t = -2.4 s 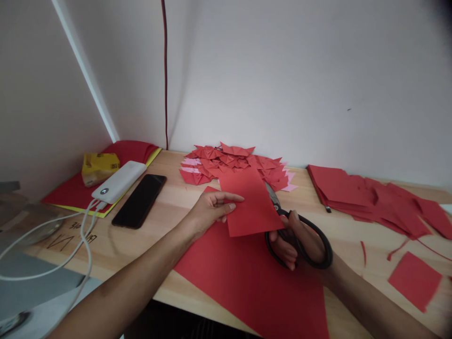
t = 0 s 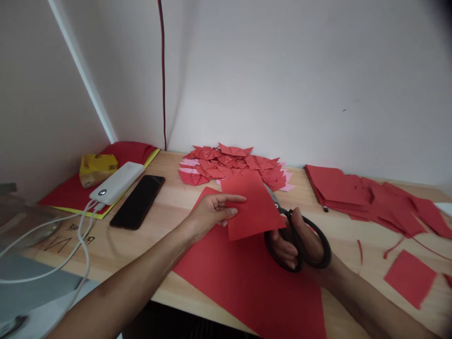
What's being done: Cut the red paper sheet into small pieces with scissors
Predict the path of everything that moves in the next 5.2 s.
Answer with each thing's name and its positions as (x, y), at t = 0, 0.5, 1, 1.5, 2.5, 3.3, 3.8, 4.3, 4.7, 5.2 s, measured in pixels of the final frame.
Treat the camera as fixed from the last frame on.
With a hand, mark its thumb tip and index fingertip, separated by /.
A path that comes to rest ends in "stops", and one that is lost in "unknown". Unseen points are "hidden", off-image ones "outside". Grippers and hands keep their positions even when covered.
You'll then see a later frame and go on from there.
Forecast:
right hand: (294, 208)/(272, 239) (275, 221)/(276, 253) (302, 208)/(266, 241) (298, 207)/(281, 251) (293, 209)/(273, 240) (298, 208)/(296, 261) unknown

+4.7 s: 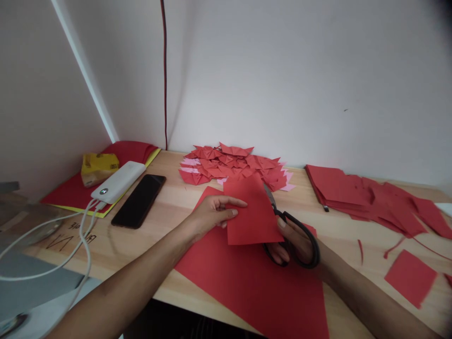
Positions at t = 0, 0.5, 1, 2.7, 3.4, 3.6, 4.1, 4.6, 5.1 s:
right hand: (275, 218)/(284, 258) (274, 221)/(283, 259) (274, 221)/(283, 259) (290, 213)/(286, 258) (298, 208)/(291, 257) (294, 209)/(294, 256) (297, 210)/(293, 257) (300, 207)/(290, 257) (294, 209)/(295, 254)

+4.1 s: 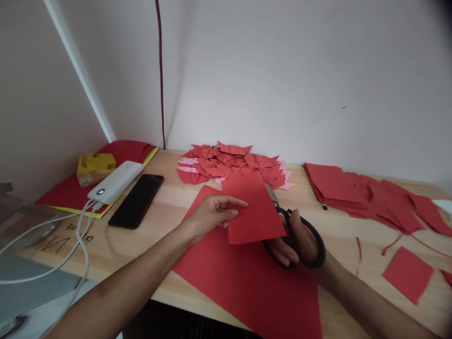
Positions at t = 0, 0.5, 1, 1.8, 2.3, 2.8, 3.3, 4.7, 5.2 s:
black-handled scissors: (287, 222) (290, 219) (289, 220) (292, 219) (292, 220) (292, 219) (295, 216) (292, 211) (294, 211)
small red paper square: (252, 208) (253, 210) (253, 210) (254, 214) (255, 215) (253, 216) (255, 219) (257, 229) (256, 224)
left hand: (242, 214)/(246, 207) (242, 217)/(248, 210) (243, 217)/(248, 209) (245, 220)/(251, 213) (245, 220)/(251, 214) (246, 222)/(253, 215) (247, 225)/(255, 219) (247, 223)/(254, 221) (246, 218)/(253, 215)
right hand: (296, 208)/(291, 256) (298, 206)/(289, 256) (293, 208)/(294, 253) (295, 204)/(289, 248) (295, 206)/(296, 250) (302, 204)/(283, 248) (297, 202)/(285, 239) (276, 214)/(289, 236) (274, 216)/(290, 236)

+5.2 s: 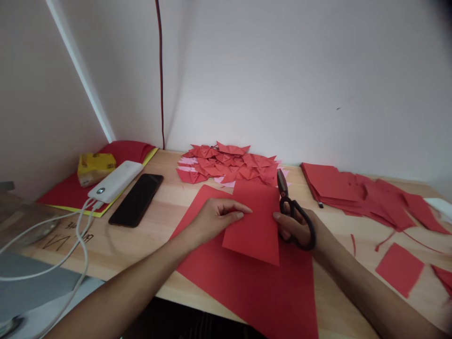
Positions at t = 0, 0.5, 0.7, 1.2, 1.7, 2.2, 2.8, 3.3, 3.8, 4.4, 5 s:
black-handled scissors: (290, 208) (363, 182) (372, 164) (347, 166) (343, 176) (293, 198) (316, 212) (293, 204) stops
small red paper square: (254, 221) (316, 193) (335, 175) (326, 169) (321, 180) stops
large red paper sheet: (247, 276) (247, 276) (247, 276) (247, 276) (247, 276) (242, 243) (230, 218) (232, 217) (229, 218) (230, 220) (237, 224)
left hand: (244, 216)/(251, 212) (242, 214)/(249, 212) (241, 213)/(248, 212) (238, 214)/(246, 212) (259, 258)/(261, 224) (282, 330)/(293, 298) (252, 232)/(226, 242) (256, 237)/(234, 250) (257, 246)/(240, 258) (261, 254)/(258, 251) (263, 257)/(249, 263)
right hand: (272, 214)/(287, 233) (335, 194)/(354, 201) (359, 177)/(364, 177) (346, 171)/(349, 173) (337, 185)/(345, 185) (288, 202)/(296, 205) (313, 215)/(321, 217) (335, 258)/(320, 244) (328, 258)/(315, 243) (280, 223)/(290, 232) (280, 223)/(298, 230)

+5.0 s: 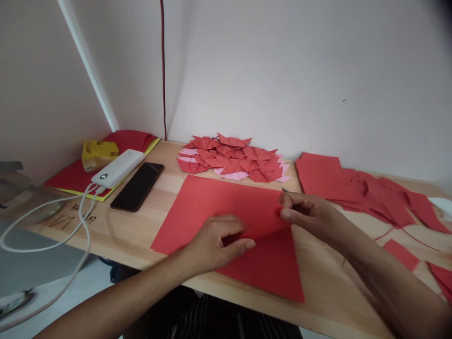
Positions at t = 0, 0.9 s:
large red paper sheet: (232, 210) (229, 223)
left hand: (255, 242)/(242, 248) (200, 254)/(221, 249)
right hand: (274, 211)/(292, 219) (287, 228)/(278, 231)

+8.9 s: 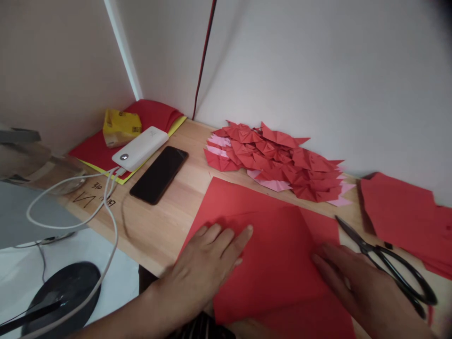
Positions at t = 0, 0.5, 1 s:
left hand: (238, 257)/(250, 230) (249, 248)/(257, 225) (261, 270)/(278, 243)
right hand: (316, 259)/(317, 269) (309, 255)/(324, 263) (311, 250)/(307, 229)

